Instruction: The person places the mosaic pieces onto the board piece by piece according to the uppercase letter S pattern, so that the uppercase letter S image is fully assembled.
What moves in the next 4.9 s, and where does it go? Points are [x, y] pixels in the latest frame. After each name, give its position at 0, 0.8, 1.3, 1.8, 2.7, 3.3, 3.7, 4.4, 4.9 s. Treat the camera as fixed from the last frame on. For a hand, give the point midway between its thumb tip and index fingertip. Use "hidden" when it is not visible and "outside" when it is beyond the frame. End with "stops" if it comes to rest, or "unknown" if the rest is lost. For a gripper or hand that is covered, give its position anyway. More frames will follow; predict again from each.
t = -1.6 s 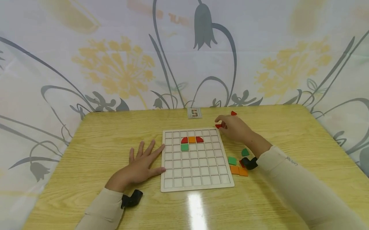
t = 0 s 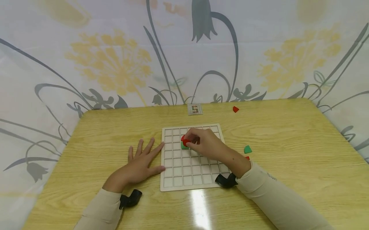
red quarter-circle mosaic piece: [186, 142] [186, 148] [186, 149] stops
right hand: [186, 143] [187, 149] [187, 151] [187, 151] stops

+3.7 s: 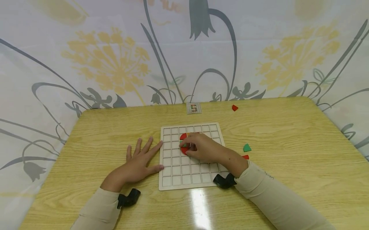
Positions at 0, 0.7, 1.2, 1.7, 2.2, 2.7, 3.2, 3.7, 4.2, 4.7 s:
right hand: [184, 151] [183, 151] [184, 152] [185, 153] [185, 150] [195, 134] [218, 117] [234, 111] [236, 109] [235, 107]

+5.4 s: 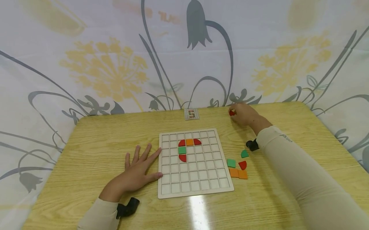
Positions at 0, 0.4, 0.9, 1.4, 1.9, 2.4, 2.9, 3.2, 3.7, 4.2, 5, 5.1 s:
red quarter-circle mosaic piece: [232, 113] [232, 113] [235, 115] [232, 119] [221, 125] [221, 130] stops
green square mosaic piece: [231, 164] [231, 164] [231, 164] [231, 164] [231, 164] [231, 164] [231, 164] [231, 164] [231, 161] [232, 161] [217, 151] [211, 151]
right hand: [231, 114] [232, 114] [234, 115] [232, 118] [222, 125] [221, 131] [223, 132] [227, 138] [229, 162] [230, 162] [216, 152] [210, 153]

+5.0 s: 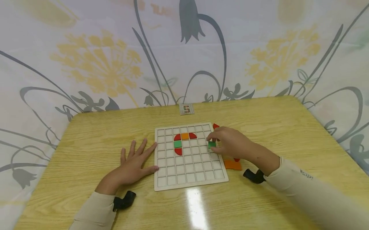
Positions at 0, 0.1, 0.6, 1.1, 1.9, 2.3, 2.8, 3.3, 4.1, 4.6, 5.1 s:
green square mosaic piece: [212, 145] [206, 145] [190, 148] [187, 150] stops
right hand: [210, 146] [205, 147] [188, 150] [186, 151] [198, 138] [210, 128] [214, 128] [216, 129] [219, 132] stops

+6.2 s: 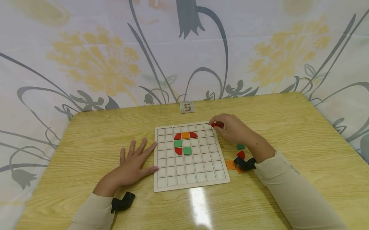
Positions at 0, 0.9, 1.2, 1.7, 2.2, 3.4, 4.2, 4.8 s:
red quarter-circle mosaic piece: [217, 125] [206, 129] [203, 132] [197, 140] [195, 146] stops
right hand: [212, 127] [205, 131] [202, 132] [198, 139] [196, 145] [193, 149] stops

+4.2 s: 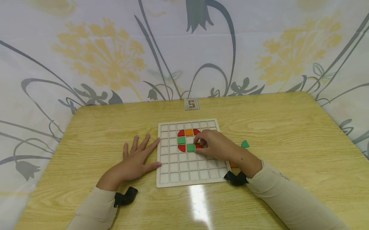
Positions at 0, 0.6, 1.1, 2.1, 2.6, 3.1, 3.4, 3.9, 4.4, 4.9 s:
orange square mosaic piece: [234, 165] [234, 165] [234, 165] [235, 163] [235, 162] [229, 155] [219, 154] [203, 153] [202, 156] [201, 156]
right hand: [195, 148] [196, 148] [210, 145] [234, 164] [234, 162] [228, 155] [219, 154] [203, 155] stops

